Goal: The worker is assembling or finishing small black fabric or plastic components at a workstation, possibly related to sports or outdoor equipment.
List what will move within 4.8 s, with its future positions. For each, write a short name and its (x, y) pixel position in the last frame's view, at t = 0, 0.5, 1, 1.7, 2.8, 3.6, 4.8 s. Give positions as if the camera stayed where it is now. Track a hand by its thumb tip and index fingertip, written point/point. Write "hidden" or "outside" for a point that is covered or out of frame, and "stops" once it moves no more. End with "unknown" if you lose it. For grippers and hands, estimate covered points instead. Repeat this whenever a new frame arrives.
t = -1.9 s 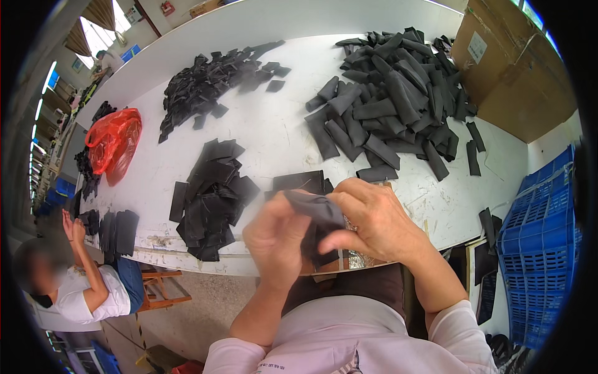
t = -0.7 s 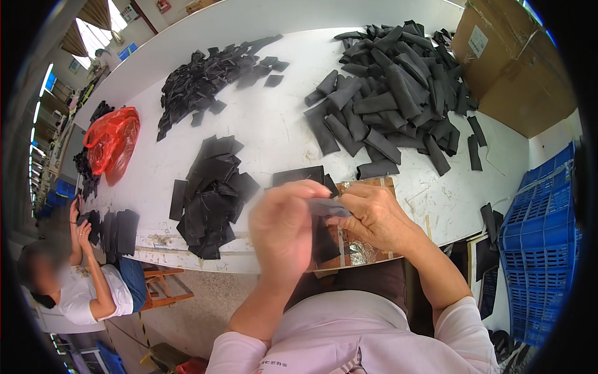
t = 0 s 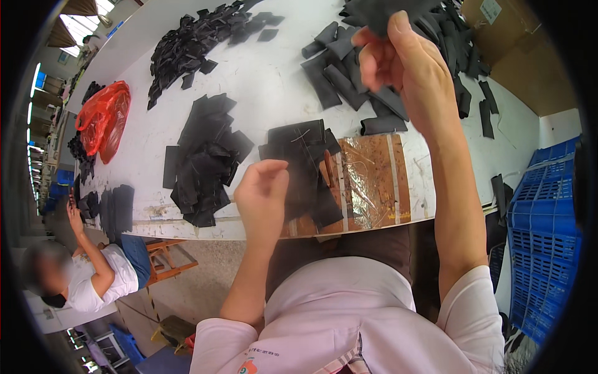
black fabric sleeve: hidden hidden (323, 217) (326, 228) (319, 227) (314, 222) (321, 270)
left hand: (284, 173)/(283, 167) (293, 180)/(287, 173) (322, 259)/(323, 253) (305, 236)/(312, 237) (307, 232)/(308, 227) (309, 227)/(307, 213) (297, 244)/(300, 211)
right hand: (402, 11)/(363, 52) (359, 189)/(350, 206) (324, 218)/(334, 224) (345, 243)/(341, 229) (323, 241)/(323, 227) (324, 225)/(326, 228) (336, 225)/(348, 217)

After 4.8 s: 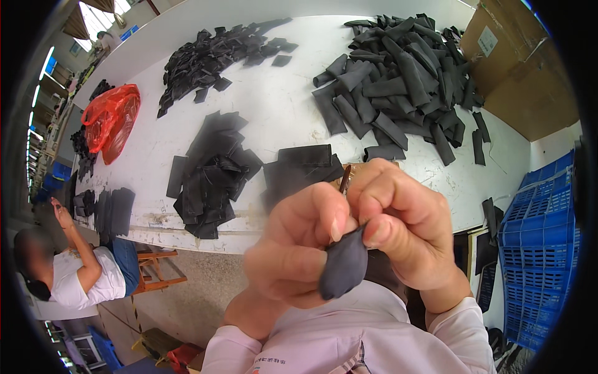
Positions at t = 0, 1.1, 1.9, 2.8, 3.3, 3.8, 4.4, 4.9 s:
black fabric sleeve: (344, 263) (344, 197) (339, 182) (345, 185) (352, 184) (341, 178) (343, 184) (346, 178)
left hand: (325, 238)/(329, 210) (329, 196)/(325, 176) (325, 179)/(338, 166) (323, 162)/(345, 149) (340, 183)/(341, 176) (326, 179)/(323, 188) (327, 189)/(324, 195) (337, 180)/(334, 175)
right hand: (358, 222)/(366, 219) (358, 182)/(369, 180) (351, 160)/(351, 179) (347, 158)/(351, 179) (353, 165)/(353, 184) (345, 163)/(349, 179) (344, 168)/(344, 186) (349, 161)/(347, 173)

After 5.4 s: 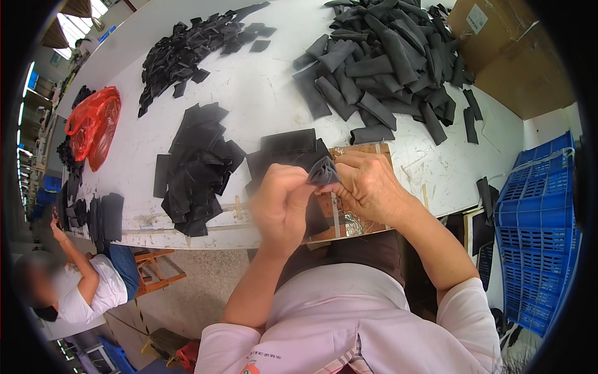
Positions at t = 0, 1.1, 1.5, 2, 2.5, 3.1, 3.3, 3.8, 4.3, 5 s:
black fabric sleeve: (322, 173) (323, 178) (338, 177) (324, 176) (309, 182) (322, 182) (358, 101) hidden hidden hidden
black fabric sleeve: (288, 141) (288, 141) (288, 141) (288, 141) (288, 141) (288, 141) (288, 141) (282, 123) (293, 196) (282, 235)
left hand: (314, 180)/(306, 178) (306, 184)/(305, 183) (339, 175)/(337, 161) (311, 169)/(313, 163) (265, 166)/(281, 169) (308, 167)/(315, 164) (286, 136)/(281, 123) (268, 124)/(263, 124) (248, 217)/(254, 201) (270, 232)/(265, 226)
right hand: (322, 192)/(346, 184) (320, 199)/(334, 192) (327, 196)/(339, 184) (328, 195)/(344, 185) (319, 205)/(340, 195) (320, 202)/(339, 197) (347, 121)/(346, 150) (328, 220)/(331, 214) (291, 194)/(286, 204) (279, 241)/(292, 226)

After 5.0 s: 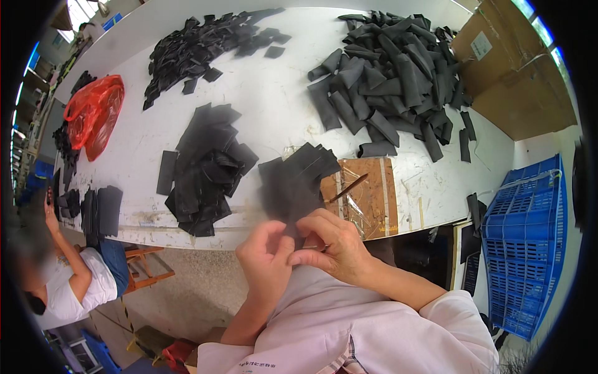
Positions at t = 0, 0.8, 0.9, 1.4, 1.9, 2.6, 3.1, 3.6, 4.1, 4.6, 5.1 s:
black fabric sleeve: (295, 237) (301, 224) (301, 222) (332, 241) (357, 236) (337, 186) (324, 186) (347, 190) (347, 195) (326, 189) (327, 181)
left hand: (285, 234)/(281, 228) (294, 234)/(292, 214) (291, 225)/(287, 210) (331, 257)/(329, 216) (340, 206)/(350, 191) (315, 180)/(329, 164) (330, 192)/(325, 182) (359, 193)/(358, 186) (363, 195)/(367, 184) (306, 183)/(315, 177) (304, 164)/(301, 155)
right hand: (296, 243)/(308, 229) (309, 224)/(310, 226) (310, 224)/(310, 228) (339, 229)/(337, 230) (367, 199)/(373, 206) (345, 168)/(346, 186) (342, 198)/(353, 182) (342, 201)/(343, 193) (339, 201)/(341, 194) (338, 205)/(351, 193) (351, 195)/(361, 191)

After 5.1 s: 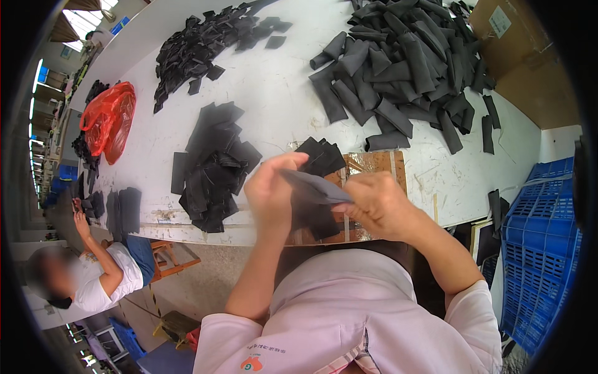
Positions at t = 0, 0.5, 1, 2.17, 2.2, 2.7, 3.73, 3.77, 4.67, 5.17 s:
black fabric sleeve: (318, 187) (358, 134) (388, 92) stops
black fabric sleeve: hidden (295, 142) (277, 184) (273, 225) (275, 223) (268, 226) (278, 213) (279, 215) (316, 240) (323, 200)
left hand: (292, 170)/(292, 159) (288, 144)/(283, 143) (274, 190)/(267, 184) (280, 230)/(277, 229) (280, 228)/(277, 228) (261, 236)/(253, 222) (265, 225)/(256, 216) (266, 227)/(259, 218) (302, 232)/(301, 218) (300, 200)/(326, 167)
right hand: (337, 207)/(352, 199) (345, 218)/(346, 217) (276, 197)/(284, 175) (280, 230)/(283, 209) (280, 232)/(281, 214) (274, 229)/(276, 228) (283, 236)/(291, 235) (285, 234)/(291, 237) (324, 238)/(332, 240) (342, 182)/(344, 201)

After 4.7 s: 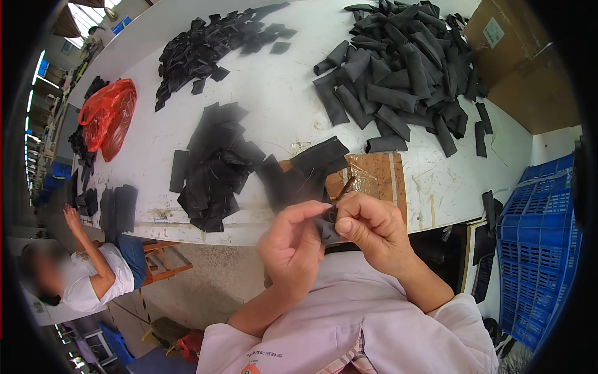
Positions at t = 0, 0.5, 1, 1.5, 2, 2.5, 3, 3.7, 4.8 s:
black fabric sleeve: (328, 227) (339, 185) (345, 193) (329, 185) (317, 184) (342, 179) (341, 190) (328, 177) hidden
left hand: (314, 220)/(314, 206) (318, 183)/(341, 154) (328, 191)/(324, 166) (320, 186)/(317, 166) (306, 196)/(308, 185) (364, 192)/(357, 185) (357, 187)/(351, 182) (305, 156)/(307, 149) (294, 230)/(311, 203)
right hand: (337, 224)/(343, 228) (357, 167)/(357, 187) (342, 175)/(346, 189) (342, 174)/(343, 191) (335, 201)/(355, 196) (345, 197)/(349, 191) (341, 202)/(345, 196) (363, 182)/(369, 182) (339, 224)/(344, 222)

